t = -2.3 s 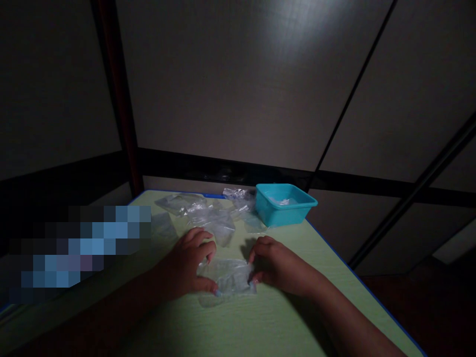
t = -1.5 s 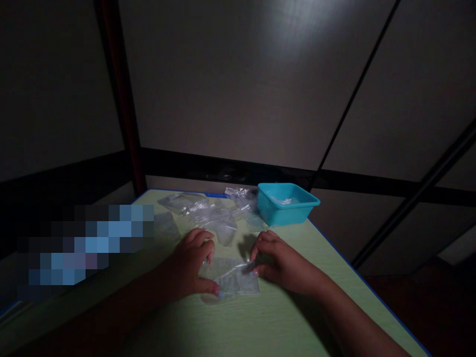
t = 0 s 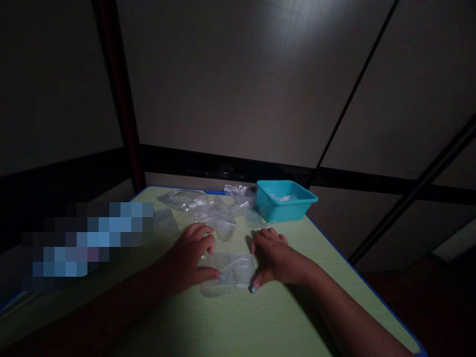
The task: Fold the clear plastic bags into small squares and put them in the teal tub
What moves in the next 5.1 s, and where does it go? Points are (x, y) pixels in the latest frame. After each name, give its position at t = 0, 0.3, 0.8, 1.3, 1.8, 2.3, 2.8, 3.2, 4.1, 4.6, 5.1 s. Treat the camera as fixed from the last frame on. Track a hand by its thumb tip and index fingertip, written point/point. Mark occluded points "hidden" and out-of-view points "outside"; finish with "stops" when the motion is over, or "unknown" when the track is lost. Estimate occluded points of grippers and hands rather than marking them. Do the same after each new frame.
clear plastic bag: (228, 274) (228, 274) (232, 273) (233, 271) (232, 270) (232, 270) (230, 270) (226, 275) (237, 270) stops
left hand: (217, 274)/(211, 255) (221, 268)/(231, 248) (224, 311)/(245, 273) (225, 312)/(245, 280) (223, 309)/(243, 279) (221, 307)/(240, 284) (223, 311)/(241, 283) (215, 274)/(226, 260) (219, 312)/(240, 277) (220, 313)/(243, 277) unknown
right hand: (253, 291)/(254, 253) (253, 293)/(253, 254) (254, 266)/(254, 253) (252, 282)/(252, 261) (249, 268)/(249, 262) (249, 279)/(249, 261) (253, 288)/(252, 257) (253, 290)/(252, 257) (263, 255)/(256, 253) (257, 252)/(257, 250) (249, 258)/(252, 251)

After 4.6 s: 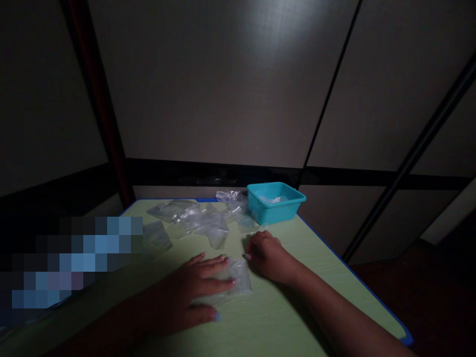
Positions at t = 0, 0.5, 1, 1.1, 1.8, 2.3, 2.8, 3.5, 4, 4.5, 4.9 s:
clear plastic bag: (229, 276) (230, 278) (228, 278) (226, 278) (226, 272) (232, 255) (228, 271) (226, 277) (222, 275) stops
right hand: (250, 257)/(250, 255) (241, 264)/(244, 256) (241, 279)/(240, 270) (241, 281)/(242, 276) (241, 257)/(242, 259) (248, 243)/(252, 245) (245, 250)/(251, 251) (246, 272)/(248, 264) (240, 284)/(244, 275) (244, 270)/(245, 270) (243, 270)/(237, 267)

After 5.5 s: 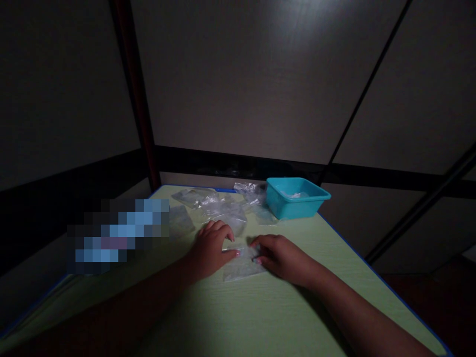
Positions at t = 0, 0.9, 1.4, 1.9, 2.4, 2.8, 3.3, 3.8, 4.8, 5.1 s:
left hand: (235, 252)/(232, 243) (236, 233)/(240, 232) (242, 255)/(246, 255) (240, 264)/(245, 265) (240, 273)/(243, 270) (238, 270)/(240, 270) (241, 289)/(252, 247) (233, 281)/(246, 255) (231, 274)/(242, 254) (235, 281)/(247, 244)
right hand: (262, 261)/(252, 251) (259, 263)/(248, 251) (261, 260)/(254, 242) (260, 261)/(249, 242) (259, 261)/(252, 250) (257, 265)/(248, 253) (257, 268)/(250, 257) (259, 268)/(249, 252) (261, 276)/(253, 237) (261, 283)/(253, 238)

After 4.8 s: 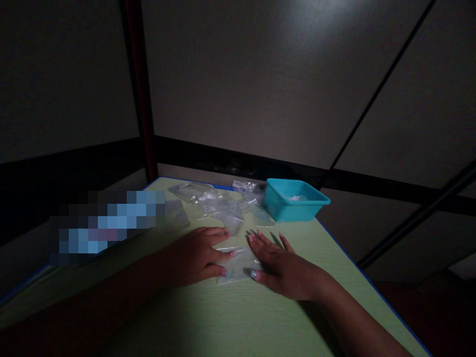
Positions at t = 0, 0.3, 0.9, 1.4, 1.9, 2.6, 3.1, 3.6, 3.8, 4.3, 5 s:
left hand: (225, 274)/(237, 254) (228, 282)/(243, 245) (229, 294)/(249, 252) (229, 273)/(245, 246) (226, 278)/(240, 261) (232, 299)/(249, 260) (229, 311)/(251, 267) (231, 311)/(250, 273) (232, 310)/(253, 269) (229, 312)/(249, 272) (229, 307)/(248, 271)
right hand: (256, 278)/(250, 237) (255, 285)/(249, 239) (254, 293)/(246, 236) (255, 307)/(243, 244) (255, 309)/(243, 243) (269, 236)/(266, 235) (266, 245)/(271, 250) (264, 253)/(270, 259) (264, 253)/(271, 259) (264, 252)/(271, 259) (259, 243)/(268, 250)

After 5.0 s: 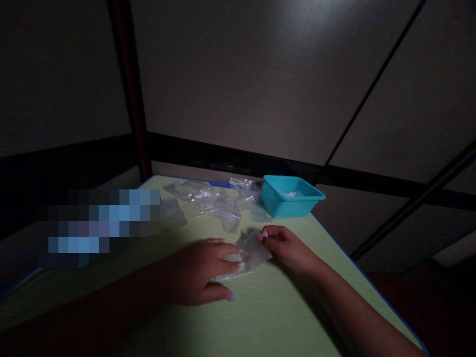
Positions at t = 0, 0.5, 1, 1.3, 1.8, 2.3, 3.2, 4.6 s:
clear plastic bag: (245, 257) (243, 256) (237, 259) (238, 258) (238, 261) (236, 260) stops
left hand: (229, 303)/(247, 267) (231, 300)/(248, 268) (231, 297)/(247, 273) (231, 299)/(246, 276) (231, 309)/(247, 282) (228, 268)/(226, 253) (225, 259)/(227, 248) (231, 258)/(228, 248)
right hand: (257, 239)/(266, 245) (253, 238)/(258, 249) (248, 255)/(243, 248) (246, 246)/(236, 235) (243, 249)/(245, 250) stops

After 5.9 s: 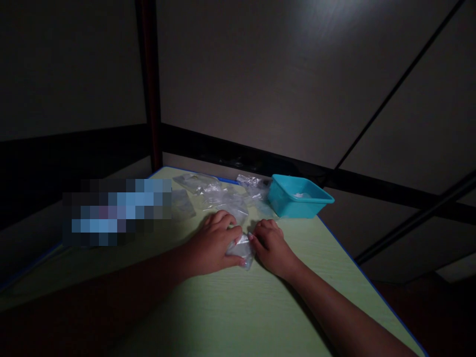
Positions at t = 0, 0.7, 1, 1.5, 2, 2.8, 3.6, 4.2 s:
left hand: (243, 264)/(238, 244) (243, 265)/(239, 243) (243, 264)/(240, 241) (242, 255)/(243, 237) (238, 255)/(242, 236) (235, 259)/(237, 234) (238, 262)/(239, 231) (235, 261)/(237, 235)
right hand: (250, 236)/(255, 244) (251, 250)/(251, 247) (246, 259)/(250, 249) (247, 275)/(251, 246) (248, 257)/(254, 249) (245, 278)/(257, 246) (242, 305)/(229, 246) (252, 309)/(240, 263)

